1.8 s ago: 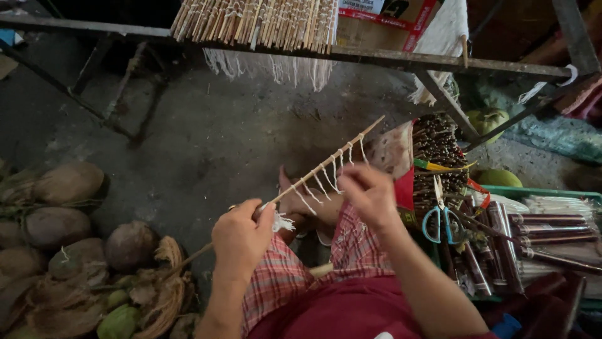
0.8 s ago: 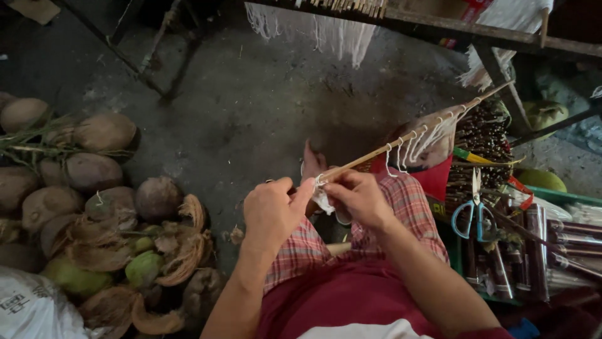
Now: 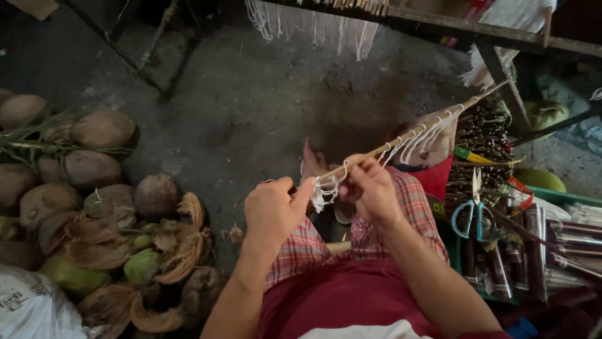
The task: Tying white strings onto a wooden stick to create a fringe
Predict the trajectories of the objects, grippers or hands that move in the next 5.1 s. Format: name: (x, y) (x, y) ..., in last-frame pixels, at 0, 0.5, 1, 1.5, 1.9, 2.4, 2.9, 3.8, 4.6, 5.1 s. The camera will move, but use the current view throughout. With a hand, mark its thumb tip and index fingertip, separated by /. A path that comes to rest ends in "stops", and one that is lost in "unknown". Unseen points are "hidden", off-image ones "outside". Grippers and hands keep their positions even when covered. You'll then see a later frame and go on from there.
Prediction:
wooden stick with string fringe: (403, 138) (400, 138) (397, 139) (405, 129) (394, 129) (395, 135) (394, 133) (396, 137) stops
right hand: (349, 169)/(348, 164) (338, 183)/(337, 184) (339, 181)/(339, 182) (330, 187)/(331, 188) (336, 183)/(333, 183) (332, 185)/(329, 184) (337, 184)/(334, 187) (344, 173)/(341, 180) (361, 167)/(351, 171) (354, 172)/(349, 179)

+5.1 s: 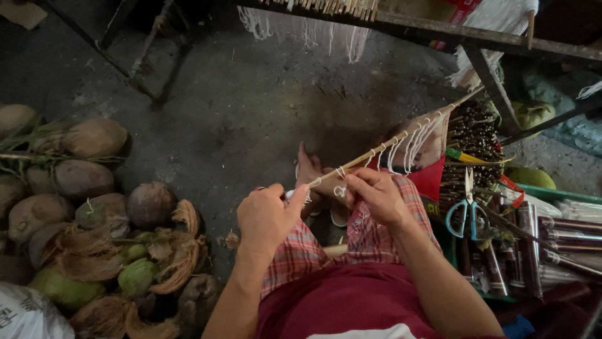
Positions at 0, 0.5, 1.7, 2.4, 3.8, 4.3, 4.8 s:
wooden stick with string fringe: (386, 144) (385, 145) (390, 125) (384, 136) (380, 141) (380, 143) (378, 130)
left hand: (310, 192)/(286, 208) (310, 194)/(286, 209) (306, 178)/(277, 200) (303, 181)/(284, 201) (313, 186)/(289, 204) (318, 188)/(290, 203) (309, 185)/(285, 201)
right hand: (348, 176)/(343, 183) (354, 173)/(356, 180) (338, 208)/(348, 208) (315, 195)/(317, 198) (316, 200)/(313, 195) (328, 188)/(324, 193) (323, 196)/(316, 199)

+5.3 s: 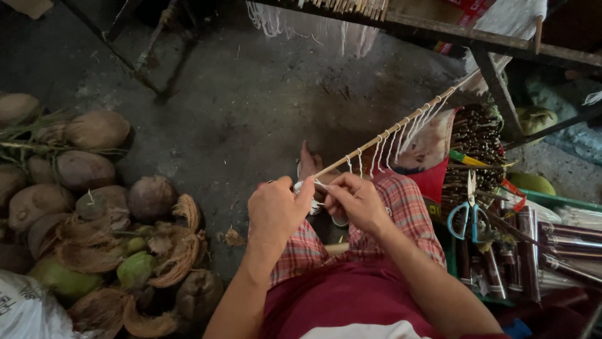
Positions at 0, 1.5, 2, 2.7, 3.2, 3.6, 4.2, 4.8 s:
bundle of white strings: (309, 201) (312, 205) (299, 188) (312, 202) (305, 188) (301, 195) (304, 199) (308, 200)
left hand: (316, 184)/(293, 199) (316, 184)/(285, 199) (321, 185)/(290, 199) (324, 188)/(297, 203) (314, 178)/(285, 194) (309, 181)/(277, 195) (310, 182)/(280, 197) (318, 182)/(287, 198)
right hand: (330, 188)/(328, 190) (350, 172)/(342, 171) (334, 184)/(327, 180) (347, 174)/(339, 180) (334, 205)/(341, 205) (359, 171)/(365, 155) (362, 174)/(369, 144) (339, 190)/(343, 158)

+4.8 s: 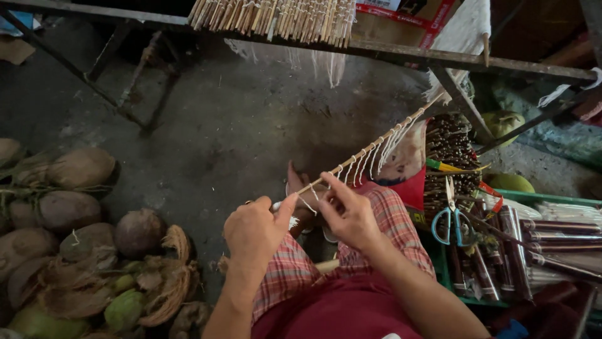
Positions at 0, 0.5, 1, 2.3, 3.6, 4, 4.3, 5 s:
wooden stick with string fringe: (357, 155) (359, 155) (358, 153) (351, 152) (345, 148) (371, 135) (382, 134) (379, 141)
bundle of white strings: (291, 220) (293, 216) (298, 219) (290, 216) (285, 216) (297, 208) (293, 221) (293, 215)
left hand: (298, 201)/(270, 220) (295, 202)/(276, 218) (292, 205)/(274, 218) (280, 205)/(261, 231) (274, 205)/(260, 226) (293, 201)/(283, 188) (290, 206)/(277, 197) (288, 204)/(283, 196)
right hand: (320, 207)/(320, 177) (308, 220)/(301, 193) (320, 208)/(319, 177) (362, 170)/(379, 139) (358, 166)/(357, 154) (306, 192)/(305, 202) (314, 183)/(314, 191) (309, 199)/(310, 201)

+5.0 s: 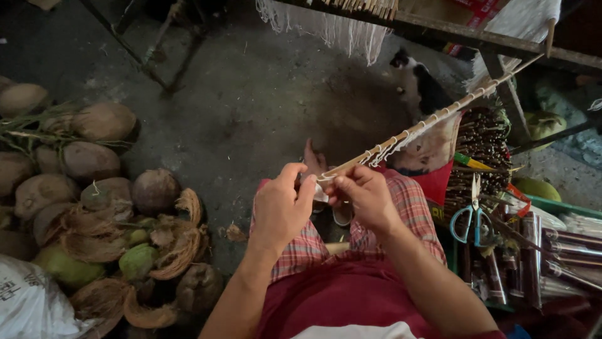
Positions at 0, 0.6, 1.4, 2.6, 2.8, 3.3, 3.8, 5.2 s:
wooden stick with string fringe: (423, 124) (423, 122) (417, 112) (417, 126) (417, 128) (416, 126) (421, 132) (410, 152)
left hand: (316, 180)/(310, 171) (322, 176)/(306, 170) (307, 170)/(297, 164) (311, 184)/(302, 170) (317, 183)/(302, 169) (304, 186)/(302, 169) (316, 186)/(303, 171) (326, 184)/(310, 174)
right hand: (334, 178)/(335, 180) (348, 172)/(346, 175) (346, 226)/(351, 224) (337, 177)/(334, 182) (337, 178)/(336, 182) (342, 175)/(339, 181) (323, 188)/(326, 188) (326, 192)/(330, 201)

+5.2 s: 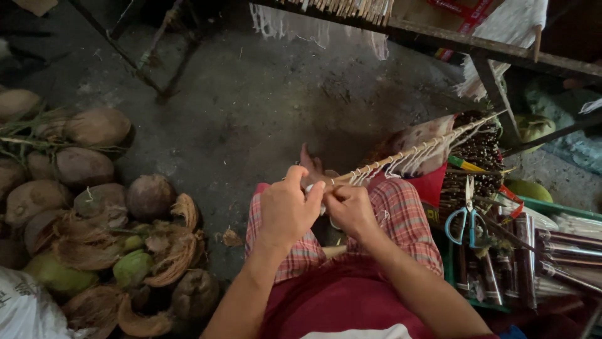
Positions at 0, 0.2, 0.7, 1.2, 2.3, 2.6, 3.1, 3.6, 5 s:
wooden stick with string fringe: (404, 154) (401, 152) (399, 154) (401, 114) (420, 117) (419, 108) (417, 111) (409, 106) (387, 102)
bundle of white strings: (315, 195) (325, 193) (316, 189) (313, 182) (307, 182) (310, 194) (310, 193) (309, 191) (299, 191)
left hand: (322, 186)/(306, 177) (321, 186)/(306, 176) (319, 186)/(304, 176) (307, 167)/(292, 160) (312, 172)/(298, 165) (309, 166)/(295, 158) (310, 167)/(295, 160) (306, 167)/(291, 159) (296, 161)/(283, 154)
right hand: (322, 195)/(327, 204) (314, 202)/(319, 195) (316, 202)/(317, 200) (328, 230)/(334, 226) (316, 183)/(320, 187) (323, 205)/(329, 207) (323, 186)/(325, 178) (329, 176)/(329, 176) (334, 190)/(331, 182)

